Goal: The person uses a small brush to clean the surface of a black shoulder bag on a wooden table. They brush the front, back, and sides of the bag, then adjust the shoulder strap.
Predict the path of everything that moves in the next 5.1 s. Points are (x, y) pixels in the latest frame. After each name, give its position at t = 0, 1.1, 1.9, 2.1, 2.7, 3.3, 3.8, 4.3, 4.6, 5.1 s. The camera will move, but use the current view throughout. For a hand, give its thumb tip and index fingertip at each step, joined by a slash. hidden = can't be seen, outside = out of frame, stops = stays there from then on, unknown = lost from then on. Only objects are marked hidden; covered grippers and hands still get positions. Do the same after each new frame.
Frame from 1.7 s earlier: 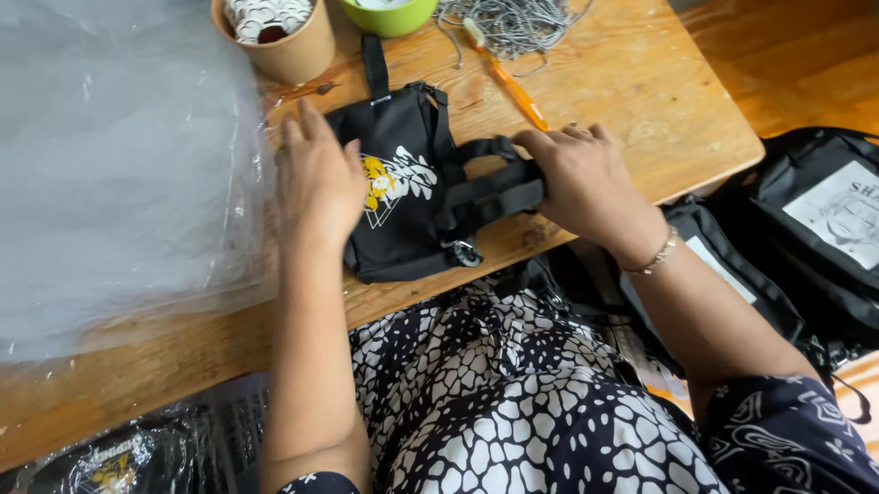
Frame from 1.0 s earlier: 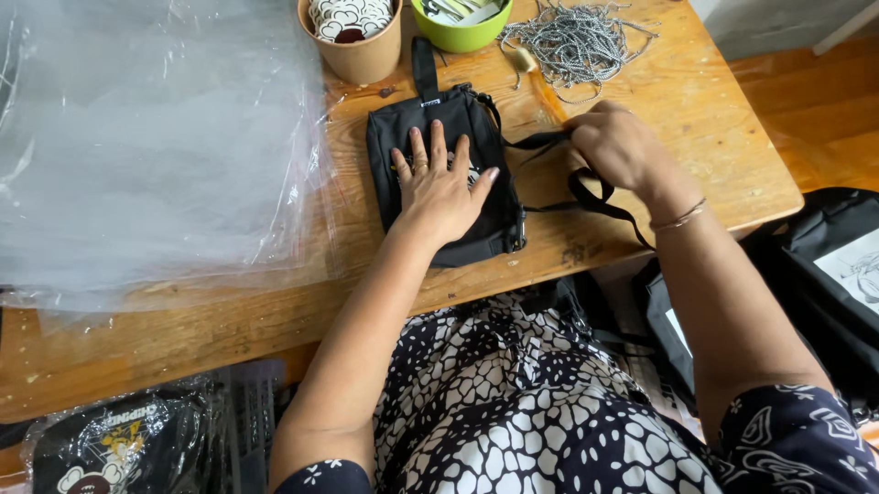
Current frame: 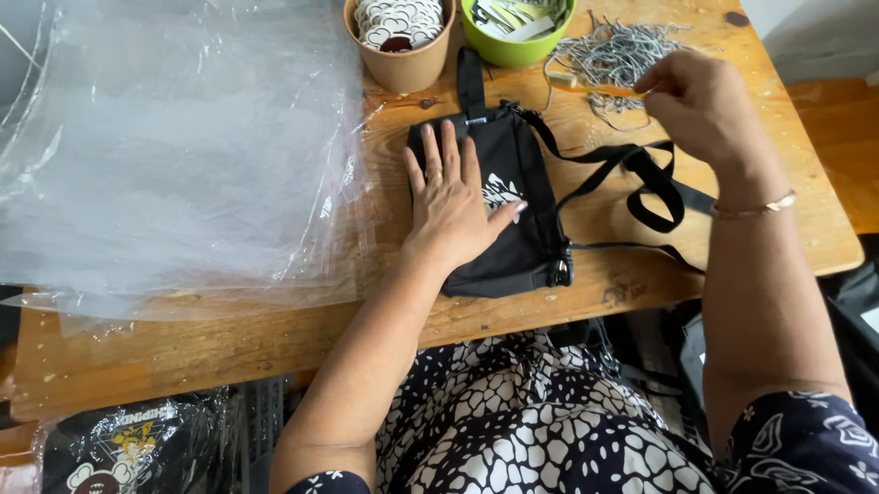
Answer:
orange toothbrush: (608, 91) (524, 111) (481, 130) (537, 111) (500, 129) (517, 205) (519, 129) (508, 108) (479, 119) (469, 138)
left hand: (521, 202)/(466, 137) (532, 218)/(523, 166) (537, 220)/(527, 165) (540, 218)/(530, 160) (542, 221)/(532, 161) (475, 138)/(469, 111) (490, 144)/(479, 119) (528, 191)/(524, 160) (540, 205)/(529, 165) (542, 211)/(527, 165)
right hand: (659, 103)/(638, 94) (551, 106)/(553, 95) (501, 130)/(507, 120) (566, 107)/(575, 103) (522, 125)/(526, 121) (543, 194)/(536, 181) (542, 125)/(546, 118) (544, 94)/(546, 96) (507, 117)/(508, 106) (493, 138)/(498, 136)

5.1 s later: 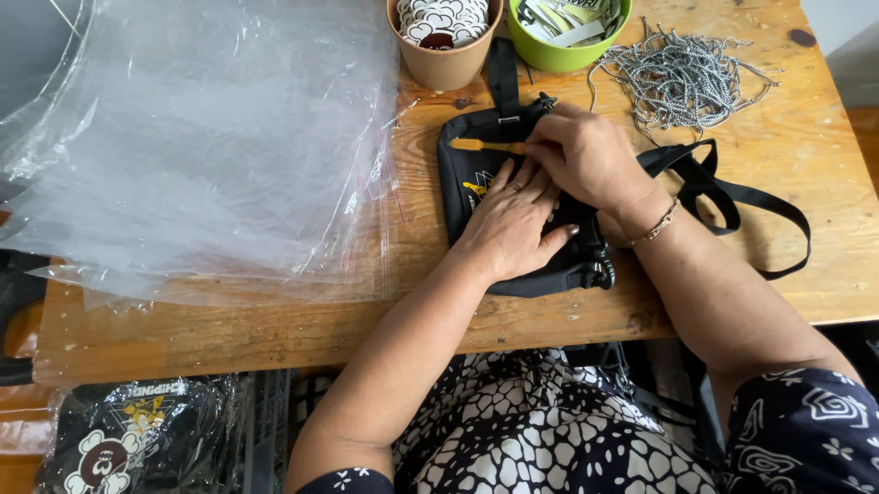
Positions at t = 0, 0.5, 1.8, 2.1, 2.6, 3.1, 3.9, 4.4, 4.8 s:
orange toothbrush: (505, 147) (580, 144) (588, 132) (590, 135) (578, 119) (571, 113) (569, 110) (568, 108) (506, 138)
left hand: (573, 229)/(562, 178) (556, 211)/(530, 158) (527, 154)/(501, 123) (533, 164)/(507, 135) (538, 168)/(509, 136) (548, 176)/(508, 136) (549, 204)/(532, 152) (551, 205)/(532, 154) (549, 207)/(537, 159)
right hand: (531, 148)/(535, 147) (610, 145)/(619, 145) (618, 129)/(624, 128) (614, 135)/(625, 135) (608, 118)/(617, 116) (598, 113)/(612, 110) (624, 99)/(639, 100) (596, 111)/(616, 112) (546, 138)/(539, 135)

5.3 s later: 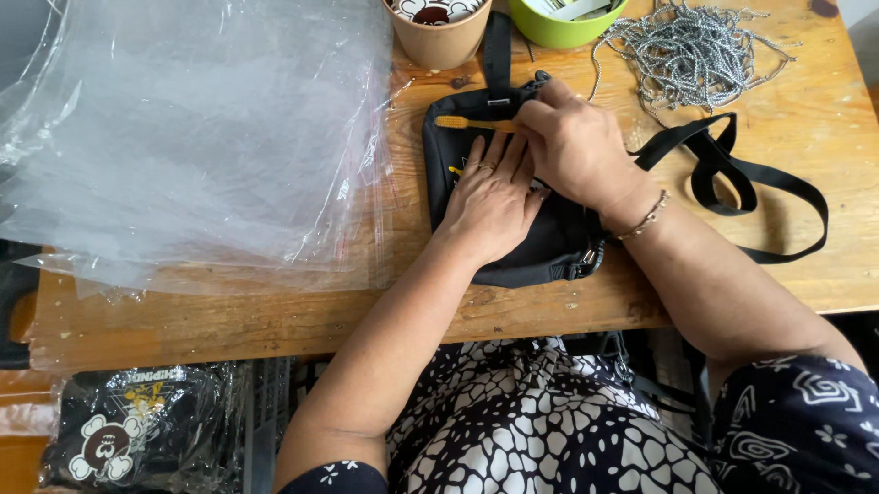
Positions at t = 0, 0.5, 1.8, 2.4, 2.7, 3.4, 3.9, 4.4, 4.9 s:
orange toothbrush: (492, 125) (501, 123) (499, 116) (525, 211) (513, 138) (525, 217) (521, 172) (548, 206) (540, 227)
left hand: (546, 189)/(535, 141) (550, 190)/(539, 142) (549, 189)/(543, 135) (430, 105)/(447, 77) (442, 105)/(463, 79) (432, 103)/(466, 80) (437, 99)/(468, 81) (494, 115)/(485, 89) (499, 117)/(486, 91)
right hand: (526, 129)/(523, 126) (537, 124)/(538, 121) (536, 119)/(531, 112) (559, 194)/(559, 190) (541, 143)/(539, 136) (563, 207)/(565, 207) (551, 177)/(552, 167) (587, 195)/(582, 192) (581, 209)/(579, 210)

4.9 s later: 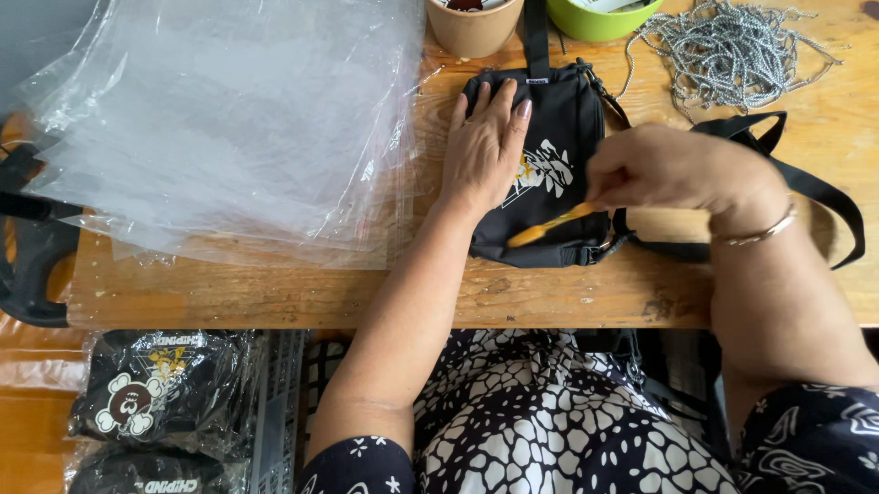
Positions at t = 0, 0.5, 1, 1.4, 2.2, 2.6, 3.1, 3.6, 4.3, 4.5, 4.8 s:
orange toothbrush: (558, 221) (539, 219) (546, 213) (572, 180) (574, 152) (608, 100) (607, 165) (599, 149) (599, 78) (605, 83) (592, 79)
left hand: (525, 107)/(513, 82) (526, 107)/(514, 81) (526, 108)/(515, 82) (519, 107)/(513, 82) (518, 106)/(514, 83) (519, 106)/(513, 83) (529, 150)/(525, 104) (531, 155)/(528, 107) (540, 159)/(517, 101) stops
right hand: (601, 204)/(599, 206) (574, 208)/(577, 207) (586, 202)/(581, 200) (613, 175)/(607, 166) (616, 149)/(613, 142) (642, 103)/(646, 96) (652, 156)/(645, 148) (642, 143)/(641, 137) (643, 79)/(643, 77) (648, 85)/(648, 80) (626, 88)/(634, 78)

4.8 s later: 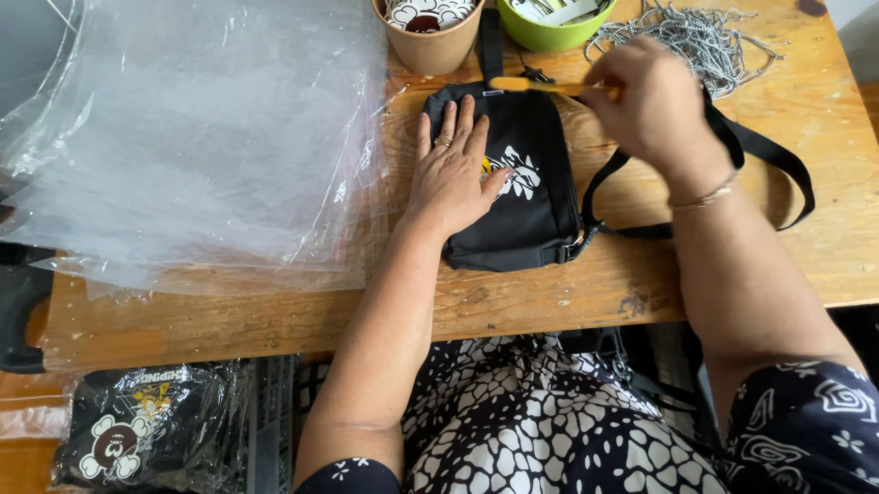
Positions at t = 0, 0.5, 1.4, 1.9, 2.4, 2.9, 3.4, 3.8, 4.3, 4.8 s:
orange toothbrush: (551, 88) (543, 100) (547, 91) (534, 94) (529, 88) (535, 100) (532, 134) (543, 144) (522, 144) (511, 223)
left hand: (509, 171)/(483, 118) (510, 170)/(485, 118) (517, 174)/(454, 96) (518, 175)/(452, 93) (520, 174)/(441, 85) (522, 174)/(444, 89) (521, 172)/(465, 107) (506, 168)/(460, 106) (462, 140)/(458, 106) (454, 141)/(457, 109)
right hand: (584, 95)/(590, 85) (578, 105)/(579, 95) (584, 91)/(585, 85) (564, 94)/(570, 92) (570, 93)/(567, 88) (582, 98)/(578, 97) (574, 127)/(569, 122) (587, 136)/(585, 128) (548, 146)/(550, 139) (550, 212)/(538, 213)

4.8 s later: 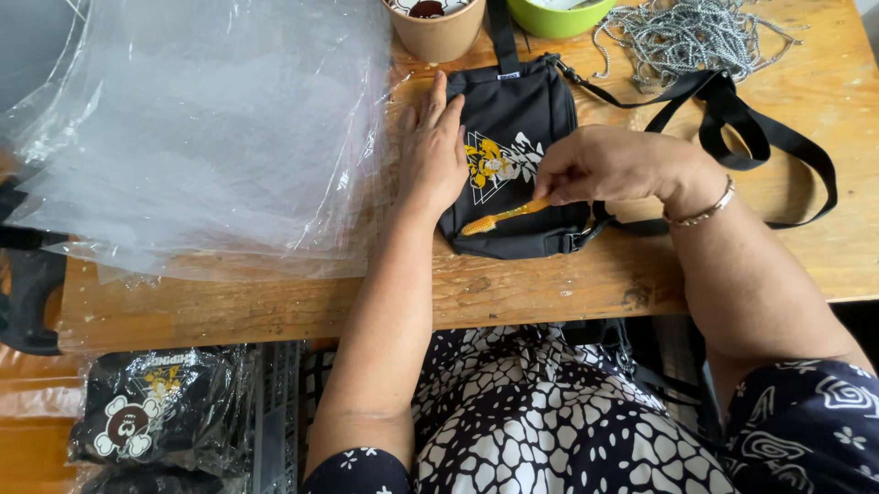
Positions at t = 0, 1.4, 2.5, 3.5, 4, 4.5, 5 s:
orange toothbrush: (512, 213) (562, 165) (587, 190) (614, 106) (639, 58) (616, 41) (621, 50)
left hand: (457, 130)/(461, 97) (457, 129)/(461, 96) (509, 158)/(502, 116) (506, 164)/(501, 119) (513, 160)/(501, 110) (522, 160)/(483, 78) (526, 161)/(463, 81)
right hand: (553, 202)/(540, 203) (613, 147)/(595, 152) (624, 171)/(617, 170) (676, 83)/(655, 87) (664, 63)/(664, 51) (663, 51)/(655, 44) (666, 53)/(652, 45)

